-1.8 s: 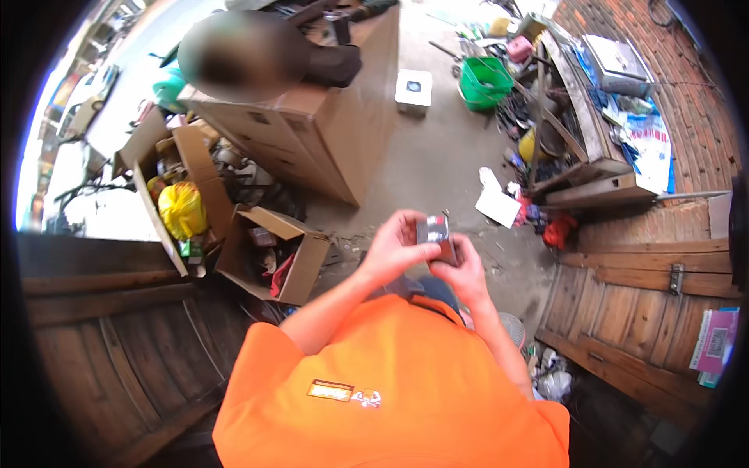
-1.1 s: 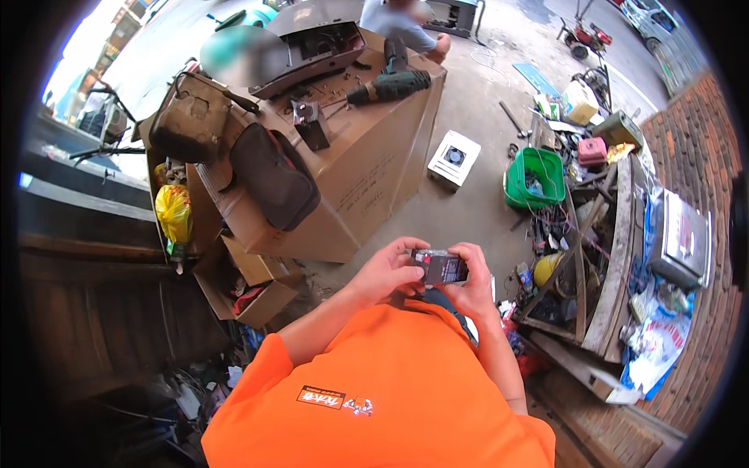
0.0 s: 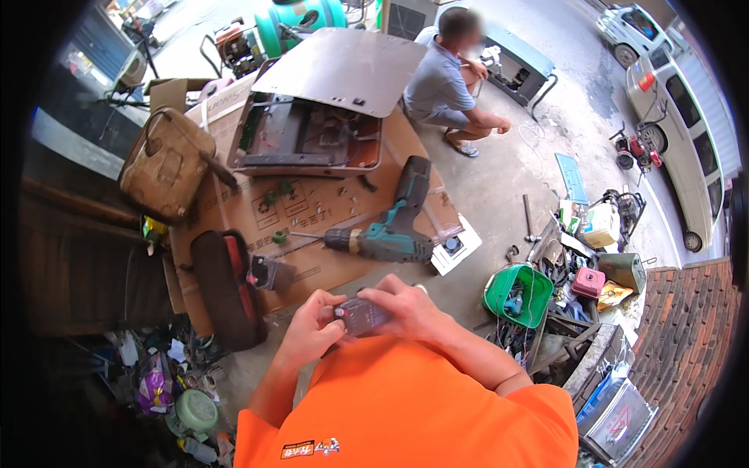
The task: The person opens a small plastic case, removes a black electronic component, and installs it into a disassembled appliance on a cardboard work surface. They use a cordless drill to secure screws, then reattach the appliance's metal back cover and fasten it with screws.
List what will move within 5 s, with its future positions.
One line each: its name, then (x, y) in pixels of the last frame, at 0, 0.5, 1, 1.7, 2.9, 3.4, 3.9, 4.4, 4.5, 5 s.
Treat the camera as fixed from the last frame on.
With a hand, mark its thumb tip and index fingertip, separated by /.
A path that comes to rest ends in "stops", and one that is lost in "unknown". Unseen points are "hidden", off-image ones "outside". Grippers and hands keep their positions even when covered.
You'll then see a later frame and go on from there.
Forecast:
small black battery: (362, 315) (392, 306) (414, 308) (440, 296) (452, 302) (446, 296) (442, 284) (440, 264) (439, 254) (478, 271)
clear plastic wrapper: (359, 315) (391, 306) (413, 308) (438, 293) (451, 296) (446, 295) (445, 286) (466, 278) (504, 317) (491, 329)
left hand: (339, 323)/(340, 303) (363, 309)/(365, 288) (388, 313)/(389, 292) (403, 298)/(410, 276) (434, 326)/(445, 289) (433, 329)/(442, 294) (421, 308)/(423, 298) (468, 315)/(473, 306) (498, 343)/(509, 337) (458, 304)/(457, 275)
right hand: (376, 324)/(362, 296) (403, 318)/(396, 287) (431, 314)/(422, 288) (444, 318)/(441, 281) (457, 330)/(440, 290) (455, 327)/(437, 286) (444, 312)/(439, 269) (432, 290)/(446, 257) (434, 281)/(447, 253) (470, 294)/(483, 268)

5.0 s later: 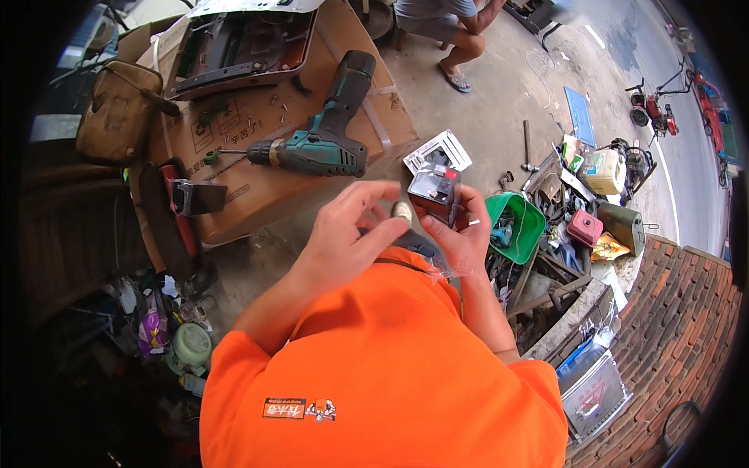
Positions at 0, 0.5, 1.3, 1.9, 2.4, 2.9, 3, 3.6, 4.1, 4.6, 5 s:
small black battery: (435, 193) (416, 201) (327, 184) (376, 213) (396, 226) (334, 223) (297, 216) (115, 142) (136, 120) (173, 69) (180, 63)
clear plastic wrapper: (446, 268) (459, 296) (452, 197) hidden hidden hidden hidden hidden hidden hidden hidden
left hand: (395, 233)/(395, 195) (431, 220)/(409, 188) (301, 174)/(313, 157) (395, 235)/(369, 186) (410, 248)/(391, 202) (348, 261)/(320, 197) (311, 254)/(274, 177) (124, 147)/(117, 120) (146, 129)/(136, 102) (177, 84)/(173, 59) (179, 80)/(177, 59)
right hand: (422, 221)/(442, 191) (434, 222)/(436, 200) (464, 197)/(459, 204) (452, 208)/(448, 186) (429, 176)/(432, 170) (356, 260)/(336, 221) (319, 252)/(307, 215) (199, 52)/(212, 38) (210, 60)/(215, 53) (206, 60)/(208, 53) (204, 56)/(212, 50)

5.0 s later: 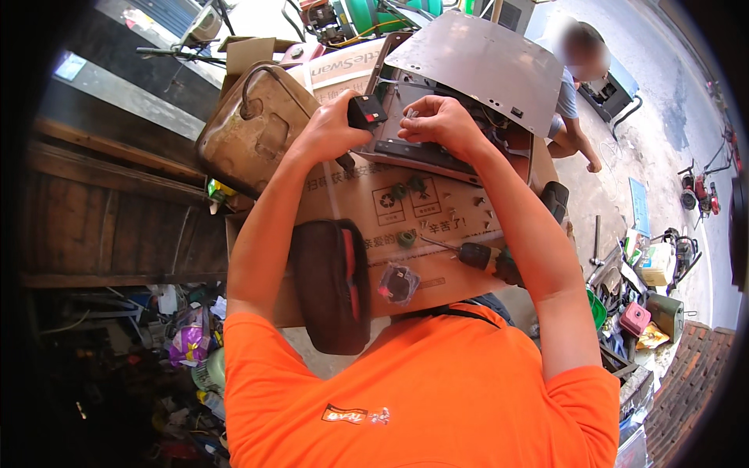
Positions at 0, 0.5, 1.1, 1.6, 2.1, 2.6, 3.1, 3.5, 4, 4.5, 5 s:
small black battery: (366, 112) (378, 115) (383, 120) stops
red wire with connector: (410, 115) hidden hidden hidden hidden hidden (410, 124) (407, 125) (406, 129) (399, 129) (397, 128)
left hand: (367, 134)/(359, 105) (372, 138)/(377, 104) (375, 142)/(388, 111) stops

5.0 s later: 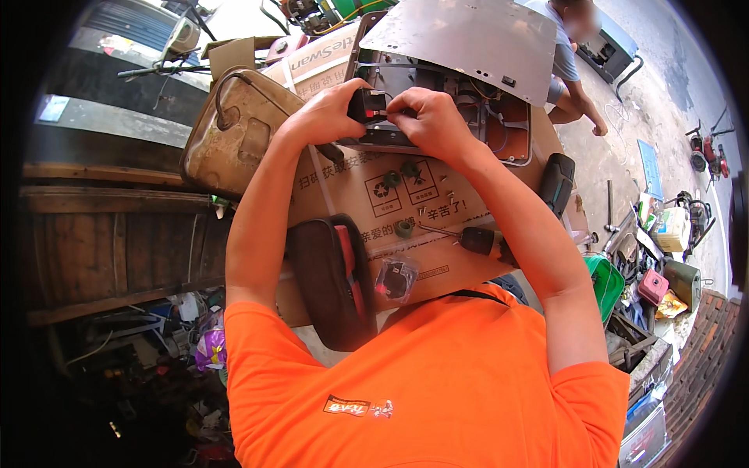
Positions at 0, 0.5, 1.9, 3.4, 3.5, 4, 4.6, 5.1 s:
small black battery: (369, 105) (368, 107) (383, 86) (396, 78) (397, 76) (401, 71) stops
left hand: (360, 130)/(369, 95) (361, 130)/(368, 96) (375, 98)/(389, 96) (394, 101)/(380, 82) (396, 102)/(382, 83) (400, 93)/(383, 80) (406, 86)/(385, 71) (392, 84)/(384, 69)
right hand: (394, 117)/(390, 109) (391, 115)/(386, 110) (475, 135)/(475, 130) (424, 89)/(426, 87) (422, 87)/(427, 87) (427, 81)/(426, 66) (430, 82)/(430, 71) (432, 80)/(430, 73)

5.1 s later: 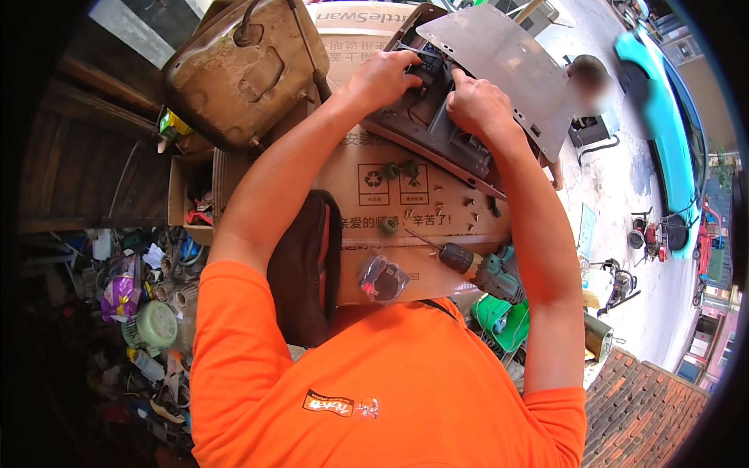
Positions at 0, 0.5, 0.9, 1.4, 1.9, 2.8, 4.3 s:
left hand: (420, 79)/(417, 61) (416, 84)/(416, 63) (439, 96)/(410, 72) (438, 90)/(412, 67) (436, 93)/(413, 67) (438, 51)/(423, 44) (436, 52)/(426, 47)
right hand: (463, 93)/(459, 85) (461, 95)/(457, 87) (462, 96)/(457, 75) (460, 93)/(458, 81) (457, 96)/(449, 80) (487, 126)/(484, 116) (552, 135)/(551, 134)

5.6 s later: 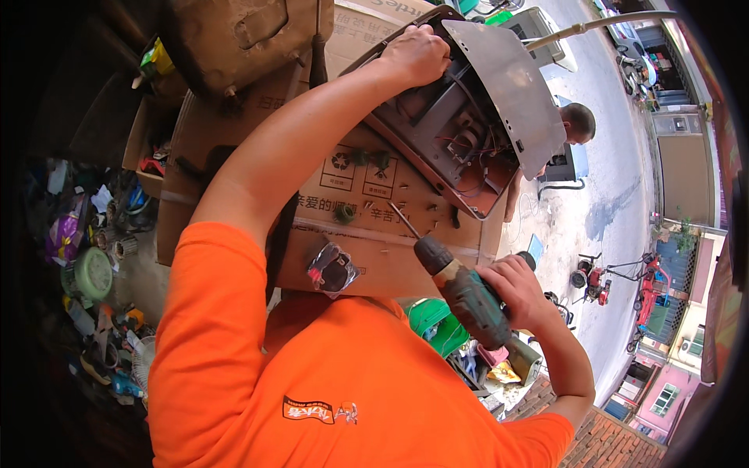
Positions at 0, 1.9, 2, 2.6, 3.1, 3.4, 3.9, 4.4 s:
teal cordless drill: (477, 302) (545, 60) (544, 61) (545, 59) (550, 67) (550, 71) (546, 77) (550, 80)
left hand: (446, 65)/(443, 57) (435, 64)/(440, 52) (435, 63)/(440, 52) (431, 64)/(438, 52) (429, 67)/(444, 53) (423, 77)/(448, 55) (422, 71)/(443, 62) (422, 70)/(439, 62)
right hand: (490, 301)/(480, 266) (536, 88)/(535, 71) (536, 88)/(535, 70) (538, 86)/(522, 54) (541, 88)/(523, 53) (542, 88)/(530, 57) (535, 91)/(532, 67) (543, 96)/(537, 61)

